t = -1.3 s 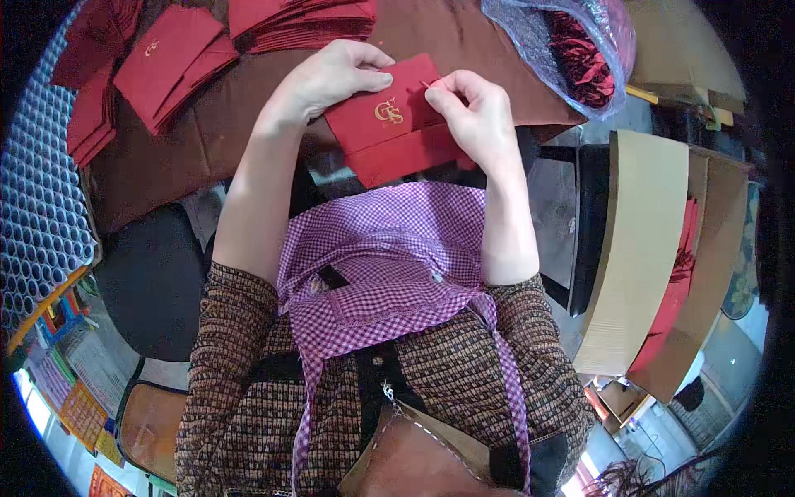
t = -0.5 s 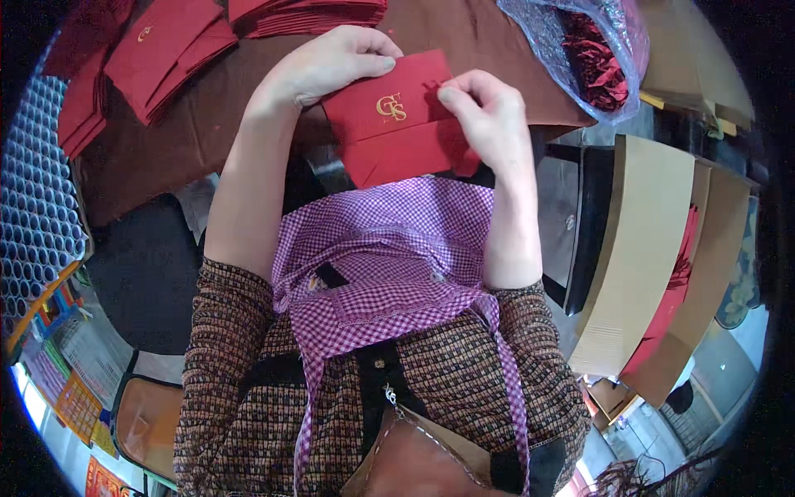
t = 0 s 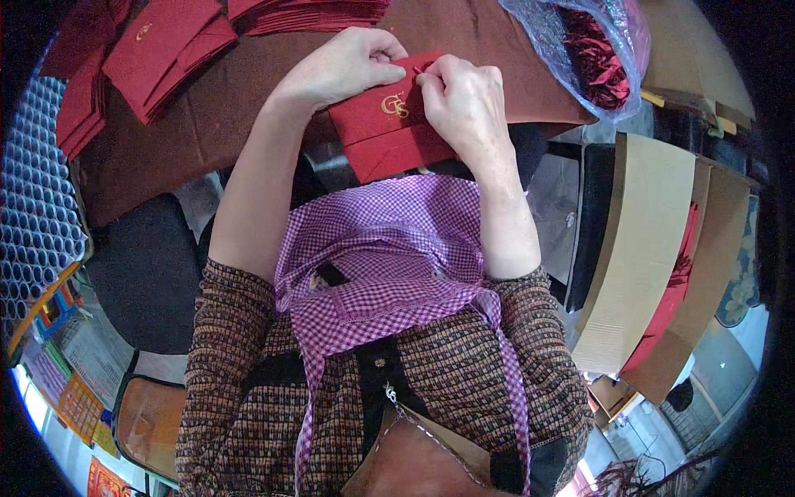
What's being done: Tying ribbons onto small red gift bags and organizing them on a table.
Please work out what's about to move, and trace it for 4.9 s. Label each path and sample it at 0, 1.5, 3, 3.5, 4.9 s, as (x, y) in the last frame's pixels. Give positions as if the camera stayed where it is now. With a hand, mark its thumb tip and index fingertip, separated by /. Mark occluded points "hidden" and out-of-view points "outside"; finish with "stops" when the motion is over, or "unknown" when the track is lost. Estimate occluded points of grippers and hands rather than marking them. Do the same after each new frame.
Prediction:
red gift bag with gold logo: (397, 118) (400, 120) (395, 115) (411, 93) (411, 99)
red satin ribbon: hidden (430, 126) (424, 78) (445, 89) (498, 75)
left hand: (401, 74)/(401, 66) (418, 72)/(418, 69) outside (386, 68)/(405, 31) (381, 77)/(394, 49)
right hand: (426, 75)/(437, 78) (443, 81)/(450, 76) (463, 87)/(459, 76) (468, 55)/(468, 53) (531, 93)/(531, 68)

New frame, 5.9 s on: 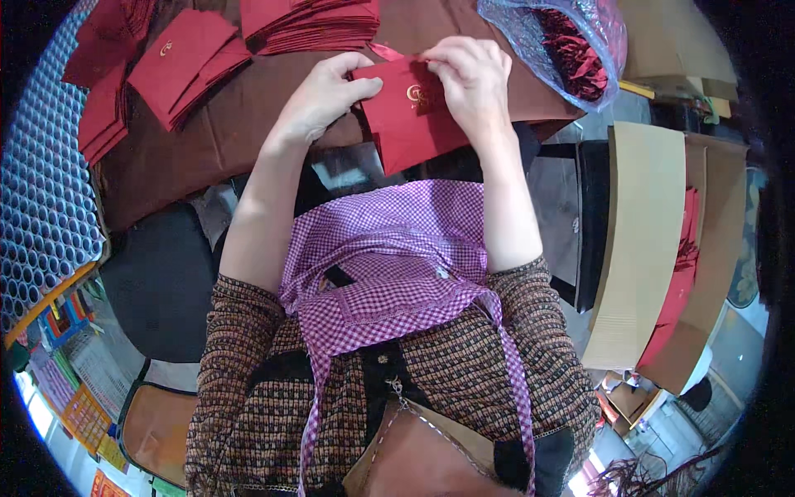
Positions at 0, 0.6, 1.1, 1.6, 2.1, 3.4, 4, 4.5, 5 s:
red gift bag with gold logo: (412, 113) (394, 115) (386, 118) (388, 117) (389, 117) (405, 137) (412, 129) (408, 110) (403, 123)
red satin ribbon: (390, 53) (388, 53) (391, 52) (391, 52) (389, 53) (405, 76) (376, 78) (418, 85) (412, 84)
left hand: (384, 83)/(383, 74) (382, 87)/(383, 75) (382, 92)/(382, 78) (378, 92)/(378, 77) (379, 95)/(378, 80) (400, 98)/(404, 102) (322, 43)/(334, 48) (362, 101)/(374, 93) (358, 114)/(372, 103)
right hand: (429, 65)/(427, 59) (400, 85)/(408, 83) (399, 87)/(407, 88) (397, 87)/(405, 89) (397, 87)/(402, 86) (420, 113)/(423, 113) (430, 109)/(430, 102) (469, 37)/(459, 47) (456, 58)/(450, 67)

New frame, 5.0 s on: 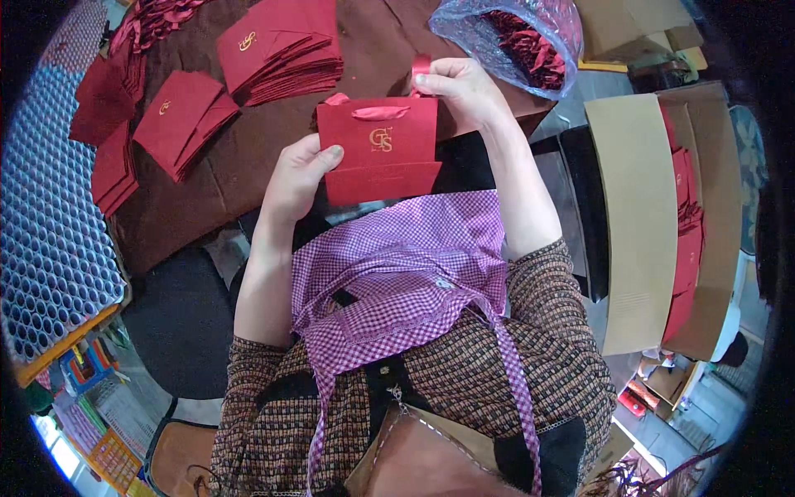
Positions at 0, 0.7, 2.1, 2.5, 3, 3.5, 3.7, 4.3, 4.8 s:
red gift bag with gold logo: (379, 149) (383, 108) (366, 146) (368, 143) (366, 144) (367, 142) (366, 141) (364, 154) (365, 155)
red satin ribbon: (381, 112) (318, 65) (330, 89) (331, 86) (329, 88) (335, 81) stops
red satin ribbon: hidden hidden hidden hidden (468, 26) (447, 53) (425, 44) (413, 57) (414, 57)
red satin ribbon: hidden hidden hidden hidden hidden (472, 26) (450, 28) (433, 47) (433, 47)
left hand: (338, 148)/(350, 136) (358, 103)/(349, 77) (334, 122)/(325, 126) (332, 119)/(324, 123) (333, 119)/(327, 122) (337, 115)/(334, 112) (341, 114)/(339, 109) (345, 123)/(332, 110) (347, 118)/(338, 103)
right hand: (414, 81)/(413, 90) (390, 158)/(400, 105) (472, 7)/(467, 1) (470, 3)/(470, 1) (439, 45)/(435, 41) (446, 64)/(441, 55) (429, 68)/(421, 56) (376, 113)/(377, 107) (373, 109)/(382, 108)

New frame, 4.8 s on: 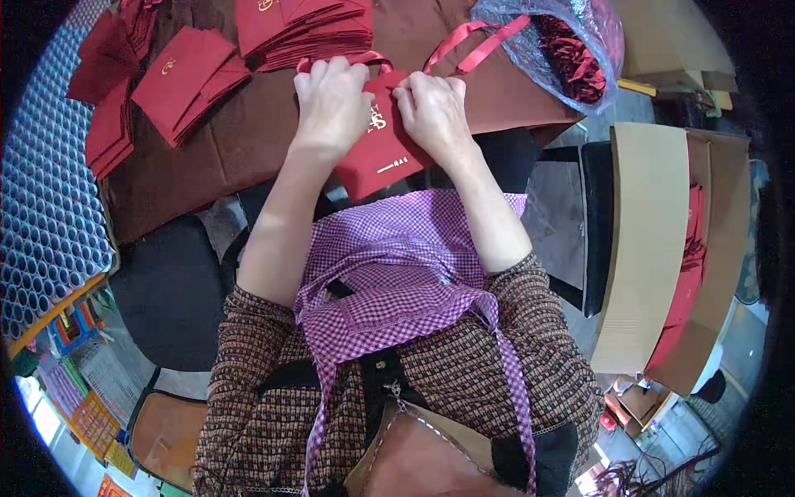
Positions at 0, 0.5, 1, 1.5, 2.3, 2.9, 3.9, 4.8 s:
red satin ribbon: (451, 43) (449, 44) (451, 48) (463, 35) (450, 84) (408, 84) (390, 63) (398, 66)
left hand: (368, 97)/(360, 79) (373, 96)/(361, 82) (376, 96)/(370, 85) (377, 100)/(373, 89) (388, 111)/(385, 97) (387, 112)/(384, 99) (366, 114)/(360, 104) (359, 118)/(358, 102)
right hand: (398, 91)/(407, 91) (395, 90)/(406, 91) (390, 94)/(398, 96) (397, 69)/(398, 66) (392, 91)/(395, 87) (414, 9)/(412, 10) (400, 95)/(400, 88) (381, 117)/(384, 112)

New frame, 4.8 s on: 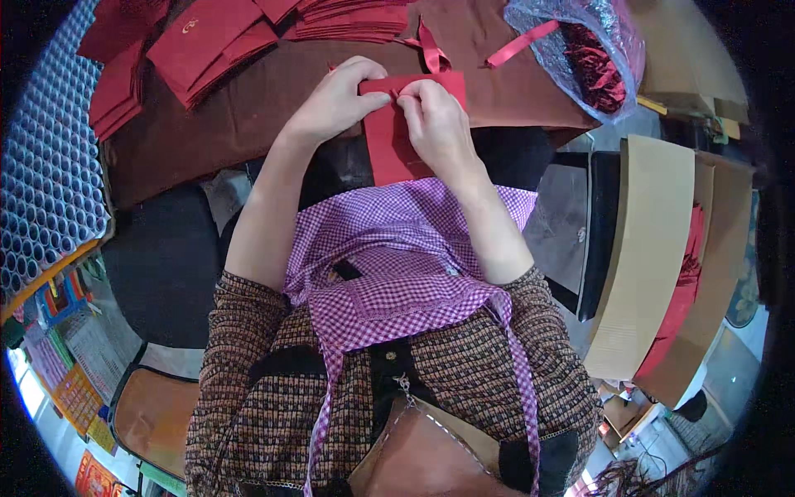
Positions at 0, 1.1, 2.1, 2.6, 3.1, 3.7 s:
red gift bag with gold logo: (397, 134) (404, 139) (410, 142) (409, 143) (429, 134) (433, 143)
red satin ribbon: (430, 50) (443, 56) (441, 53) (443, 55) (439, 152) (424, 136)
left hand: (382, 97)/(382, 81) (392, 97)/(392, 83) (394, 97)/(394, 86) (394, 98)/(392, 87) (401, 108)/(404, 95) (407, 113)/(412, 101)
right hand: (407, 98)/(410, 93) (414, 102)/(420, 96) (415, 103)/(423, 94) (416, 101)/(427, 91) (451, 89)/(455, 82) (423, 103)/(422, 103)

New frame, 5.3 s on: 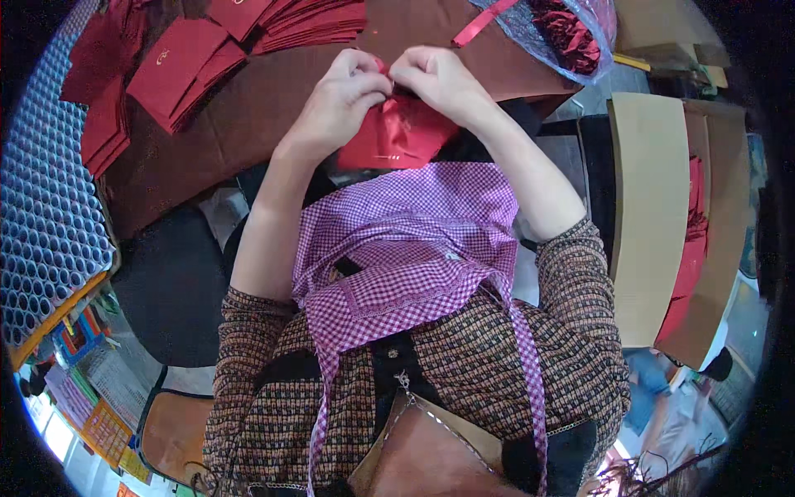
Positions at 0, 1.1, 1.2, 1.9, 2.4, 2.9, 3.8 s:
red gift bag with gold logo: (397, 130) (404, 112) (418, 73) outside outside stops
red satin ribbon: (393, 122) (388, 56) (395, 17) outside outside stops
left hand: (381, 96)/(386, 89) (336, 72)/(339, 48) (329, 52)/(340, 34) (332, 138)/(332, 128) (344, 144)/(346, 131) (379, 192)/(372, 191) (350, 274)/(352, 271)
right hand: (396, 68)/(395, 72) (451, 172)/(417, 127) (494, 107)/(458, 71) outside outside (420, 152)/(415, 150) (372, 194)/(367, 205)

